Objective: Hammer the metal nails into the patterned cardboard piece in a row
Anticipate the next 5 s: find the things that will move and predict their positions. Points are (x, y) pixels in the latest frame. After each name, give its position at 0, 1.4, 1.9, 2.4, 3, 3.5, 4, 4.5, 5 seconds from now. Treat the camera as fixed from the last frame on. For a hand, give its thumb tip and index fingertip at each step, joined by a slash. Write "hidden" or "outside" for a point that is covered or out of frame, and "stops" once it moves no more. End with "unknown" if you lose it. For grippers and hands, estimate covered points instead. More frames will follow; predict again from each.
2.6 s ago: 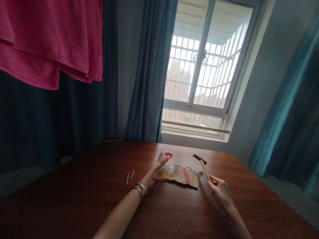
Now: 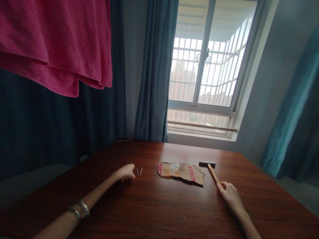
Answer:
wooden-handled hammer: (214, 175) (216, 178) (216, 178) (216, 178) (216, 178) (216, 178) (213, 175) (201, 165) (196, 164)
left hand: (133, 178)/(132, 175) (179, 150)/(180, 152) (178, 150)/(182, 153) unknown
right hand: (220, 183)/(221, 184) (187, 159)/(186, 160) (187, 161)/(185, 162) (187, 163)/(184, 163) (186, 165)/(184, 166) (191, 165)/(188, 164) (214, 177)/(215, 178) (201, 167)/(200, 168) (196, 166)/(194, 164)

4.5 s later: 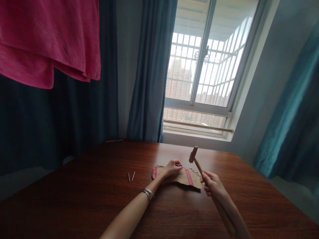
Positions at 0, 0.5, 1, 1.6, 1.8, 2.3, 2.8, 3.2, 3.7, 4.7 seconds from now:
wooden-handled hammer: (201, 171) (196, 170) (194, 172) (194, 170) (195, 171) (192, 173) (192, 173) (192, 172) (191, 173) (213, 177)
right hand: (201, 172)/(199, 173) (195, 171)/(193, 168) (194, 173)/(190, 171) (194, 170)/(192, 168) (194, 171)/(191, 168) (192, 173)/(188, 170) (192, 173)/(187, 171) (191, 173)/(187, 172) (191, 173)/(187, 171) (211, 178)/(210, 176)

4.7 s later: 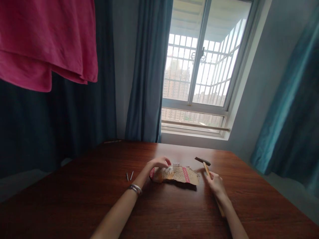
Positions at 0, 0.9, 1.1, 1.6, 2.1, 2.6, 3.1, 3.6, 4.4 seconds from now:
wooden-handled hammer: (208, 174) (208, 177) (207, 177) (208, 177) (207, 176) (208, 177) (210, 183) stops
metal nail: (127, 177) (127, 177) (127, 177) (127, 177) (127, 178) (149, 177) (173, 176) (179, 177) (181, 163)
left hand: (167, 169)/(171, 167) (165, 167)/(167, 164) (153, 166)/(152, 166) (127, 176)/(121, 179) (127, 177)/(125, 175) (136, 169)/(135, 171) (173, 177)/(171, 179) (180, 177)/(180, 179) (173, 152)/(177, 155)
right hand: (207, 175)/(206, 174) (209, 181)/(210, 181) (209, 181)/(211, 182) (207, 180)/(210, 178) (208, 177)/(209, 173) (205, 175)/(203, 169) (181, 178)/(178, 176) (180, 180)/(178, 175) (182, 162)/(180, 163)

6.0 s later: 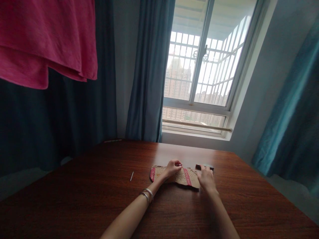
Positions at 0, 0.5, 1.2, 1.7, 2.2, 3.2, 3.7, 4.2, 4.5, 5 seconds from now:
wooden-handled hammer: (210, 182) (211, 186) (200, 176) (196, 174) (195, 176) (195, 176) (204, 175) (213, 186) (216, 186) (216, 188)
left hand: (180, 167)/(182, 166) (181, 167)/(182, 166) (180, 167)/(182, 166) (180, 167)/(181, 167) (180, 167)/(181, 167) (180, 167)/(181, 166) (175, 159)/(178, 159) (176, 157)/(177, 157) (164, 162)/(164, 163) (133, 175)/(130, 176)
right hand: (200, 172)/(200, 165) (216, 201)/(219, 198) (212, 192)/(207, 184) (206, 192)/(203, 182) (204, 191)/(201, 182) (205, 193)/(201, 185) (213, 196)/(213, 190) (224, 203)/(224, 197) (228, 205)/(228, 199) (228, 210)/(227, 203)

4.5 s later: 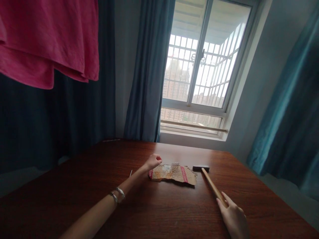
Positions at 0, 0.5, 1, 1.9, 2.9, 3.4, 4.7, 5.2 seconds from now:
wooden-handled hammer: (211, 183) (211, 185) (211, 186) (212, 187) (212, 187) (212, 187) (211, 184) (205, 176)
metal nail: (131, 173) (131, 173) (129, 175) (175, 183) (180, 165) stops
left hand: (162, 161)/(162, 162) (132, 173)/(129, 174) (131, 176)/(129, 175) (176, 187)/(174, 188) (174, 156)/(176, 158) (179, 165)/(179, 163) stops
right hand: (221, 200)/(222, 194) (221, 204)/(220, 198) (221, 209)/(223, 201) (176, 184)/(174, 184) (181, 164)/(179, 165) (180, 166)/(178, 166) (218, 196)/(219, 189) (212, 190)/(211, 185)

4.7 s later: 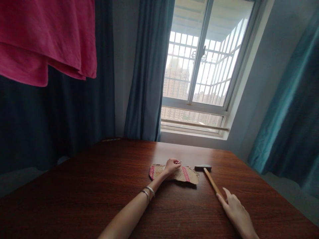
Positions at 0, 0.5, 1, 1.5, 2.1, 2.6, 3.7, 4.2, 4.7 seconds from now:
wooden-handled hammer: (213, 184) (208, 176) (195, 170) (193, 173) (193, 173) (194, 171) (193, 172) (194, 174) (206, 174)
right hand: (221, 196)/(222, 189) (216, 191)/(214, 186) (202, 183)/(199, 176) (200, 183)/(198, 177) (199, 182)/(197, 176) (201, 182)/(198, 176) (200, 183)/(198, 176) (200, 183)/(198, 176) (209, 187)/(210, 181)

